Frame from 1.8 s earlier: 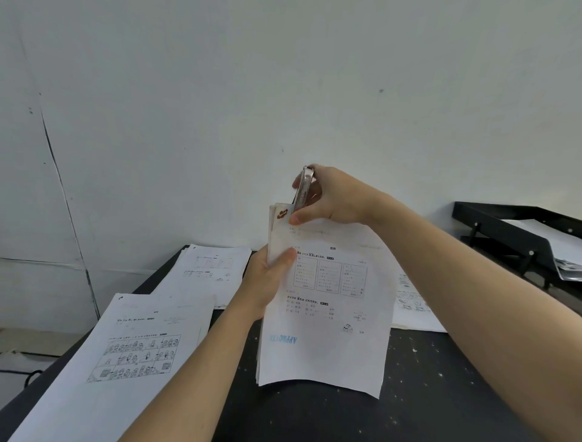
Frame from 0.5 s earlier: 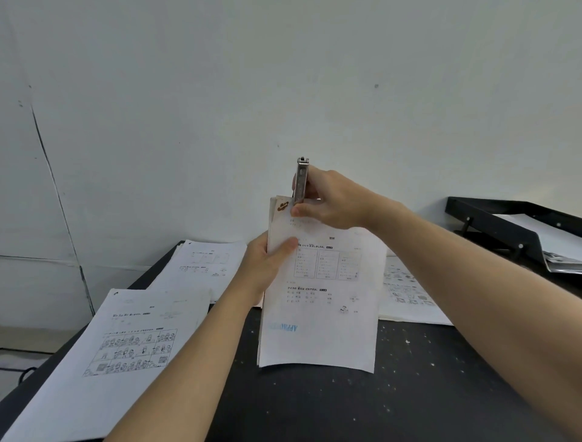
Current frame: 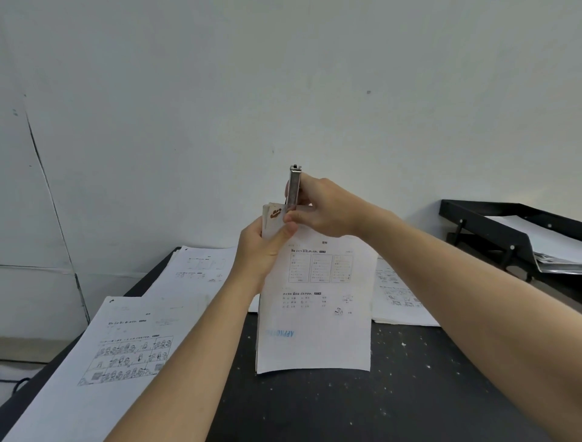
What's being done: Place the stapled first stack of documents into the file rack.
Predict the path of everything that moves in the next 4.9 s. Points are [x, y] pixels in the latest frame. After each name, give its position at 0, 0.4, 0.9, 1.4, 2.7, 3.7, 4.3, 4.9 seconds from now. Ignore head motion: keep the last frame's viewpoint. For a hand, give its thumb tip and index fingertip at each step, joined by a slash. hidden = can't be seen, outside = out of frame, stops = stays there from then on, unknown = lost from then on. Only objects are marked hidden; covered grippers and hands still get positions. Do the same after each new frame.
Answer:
paper stack with printed tables and blue stamp: [317, 288] [314, 285] [313, 284] [313, 284] [307, 281] [317, 258] [352, 241] [399, 257]
metal stapler with orange tips: [293, 189] [288, 187] [294, 186] [372, 153] [368, 334] stops
left hand: [296, 220]/[294, 218] [290, 215]/[291, 215] [282, 237]/[287, 237] [275, 236]/[283, 233] [271, 233]/[278, 231] [281, 246]/[282, 234] [325, 251]/[323, 238] [372, 254]/[374, 246]
right hand: [288, 215]/[292, 201] [286, 212]/[289, 201] [285, 217]/[291, 202] [345, 162]/[357, 160] [362, 315]/[338, 293] [350, 253]/[343, 246] [394, 260]/[390, 251] [431, 271]/[423, 255]

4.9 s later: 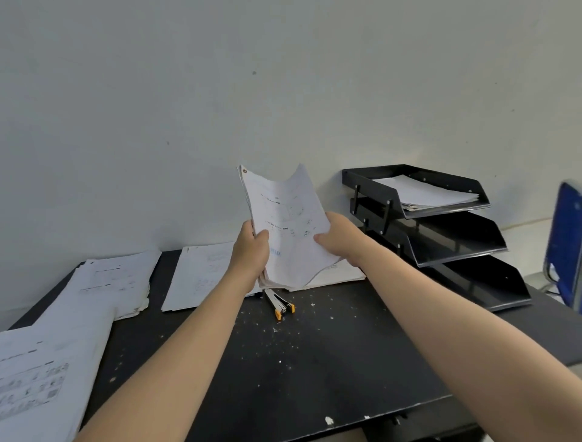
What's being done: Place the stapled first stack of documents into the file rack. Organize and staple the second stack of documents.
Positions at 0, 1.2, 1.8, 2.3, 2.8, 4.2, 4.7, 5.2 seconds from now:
paper stack with printed tables and blue stamp: [289, 228] [360, 288] [476, 328] [432, 300] [427, 291] [430, 225] stops
left hand: [263, 229]/[266, 222] [365, 222]/[368, 222] [513, 271]/[509, 267] [476, 265]/[469, 264] [452, 247]/[455, 257] [286, 271]/[289, 277] [226, 267]/[228, 273] [191, 267]/[178, 267]
right hand: [318, 235]/[313, 222] [402, 219]/[395, 226] [570, 257]/[552, 258] [538, 201]/[535, 231] [504, 261]/[497, 255] [372, 249]/[376, 260] [277, 264]/[283, 271] [247, 264]/[254, 263]

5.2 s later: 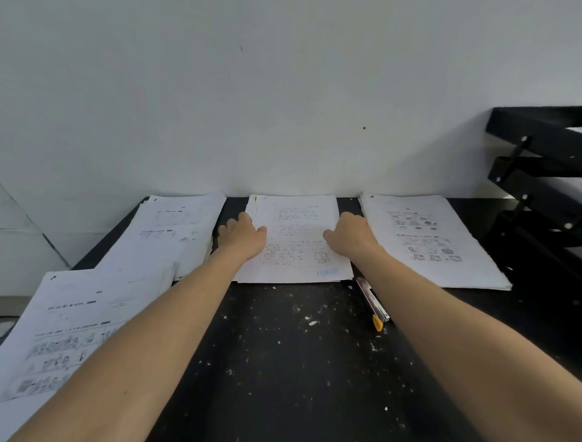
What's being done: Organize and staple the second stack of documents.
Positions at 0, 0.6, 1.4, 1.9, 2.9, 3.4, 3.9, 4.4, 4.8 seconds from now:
paper stack with boxed text and blue stamp: [293, 239] [291, 242] [279, 238] [285, 260] [285, 258] [285, 261] [286, 259] [290, 248] [290, 240]
left hand: [261, 227]/[246, 222] [266, 229]/[259, 226] [228, 227]/[230, 213] [244, 230]/[246, 216] [236, 200]/[242, 195] [237, 194]/[243, 190] [237, 193]/[243, 188] [235, 198]/[241, 191] [257, 261]/[258, 247]
right hand: [330, 233]/[340, 234] [322, 242]/[331, 240] [323, 236]/[314, 231] [324, 233]/[318, 218] [224, 105]/[251, 20] [233, 154]/[272, 109] [313, 141]/[338, 95] [324, 242]/[321, 227] [317, 272]/[315, 250]

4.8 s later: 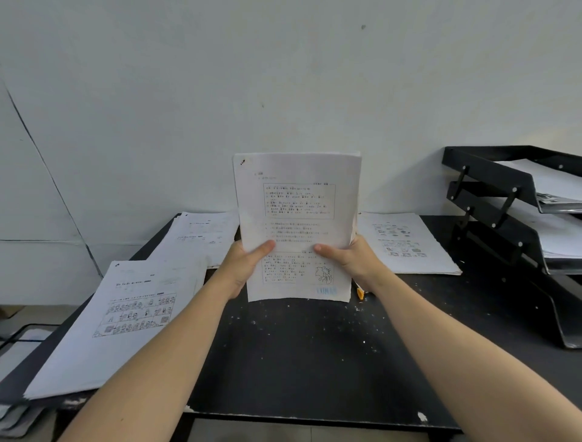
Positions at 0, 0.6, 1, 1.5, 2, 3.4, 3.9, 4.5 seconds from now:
metal stapler with orange tips: [360, 291] [360, 291] [360, 291] [364, 286] [374, 192] [206, 129] [214, 115] hidden
left hand: [275, 243]/[275, 234] [270, 241]/[272, 232] [257, 191]/[259, 186] [252, 185]/[259, 181] [252, 185]/[260, 181] [253, 184]/[263, 185] stops
right hand: [315, 249]/[314, 238] [312, 247]/[312, 237] [312, 247]/[311, 237] [350, 270]/[361, 272] [373, 188]/[371, 198] [241, 93]/[245, 131] [257, 82]/[252, 120] [234, 95]/[243, 131]

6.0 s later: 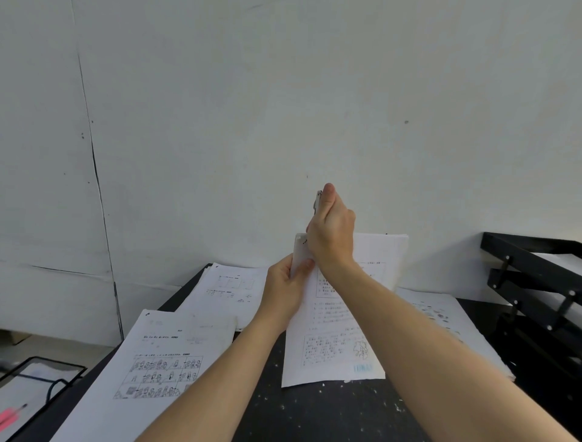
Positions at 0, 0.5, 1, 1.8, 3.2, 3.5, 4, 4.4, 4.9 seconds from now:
metal stapler with orange tips: [316, 206] [321, 210] [400, 207] [394, 373] hidden hidden [382, 370] stops
paper stack with boxed text and blue stamp: [338, 310] [345, 315] [337, 315] [335, 324] [387, 324] [425, 359] [549, 431] outside outside
left hand: [313, 257]/[317, 268] [313, 263]/[318, 275] [297, 259]/[305, 261] [293, 263]/[301, 262] [342, 295]/[340, 284] [369, 327]/[370, 301] [468, 377]/[477, 366] [496, 376]/[504, 355] [558, 422]/[555, 391]
right hand: [332, 184]/[320, 216] [334, 188]/[321, 218] [433, 182]/[401, 204] [383, 358]/[381, 357] [411, 308]/[412, 299] [448, 344]/[441, 331] [557, 398]/[550, 384] outside outside

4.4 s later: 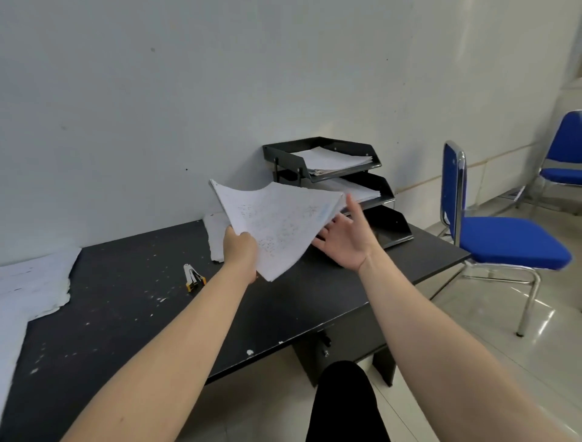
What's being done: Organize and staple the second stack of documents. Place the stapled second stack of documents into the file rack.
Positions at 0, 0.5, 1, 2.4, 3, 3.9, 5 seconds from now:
paper stack with boxed text and blue stamp: [276, 222] [306, 234] [372, 232] [361, 231] [349, 229] [341, 233] hidden
paper stack with rows of cartoon pictures: [9, 355] [9, 355] [9, 355] [9, 355] [9, 355] [9, 355] outside
left hand: [242, 239]/[247, 223] [278, 248]/[277, 232] [319, 236]/[324, 240] [332, 243]/[329, 228] [328, 251]/[326, 234] [175, 246]/[176, 238] outside
right hand: [333, 197]/[310, 209] [325, 237]/[329, 237] [412, 251]/[410, 239] [380, 248]/[398, 237] [372, 238]/[385, 230] [211, 223]/[213, 226] outside/[10, 362]

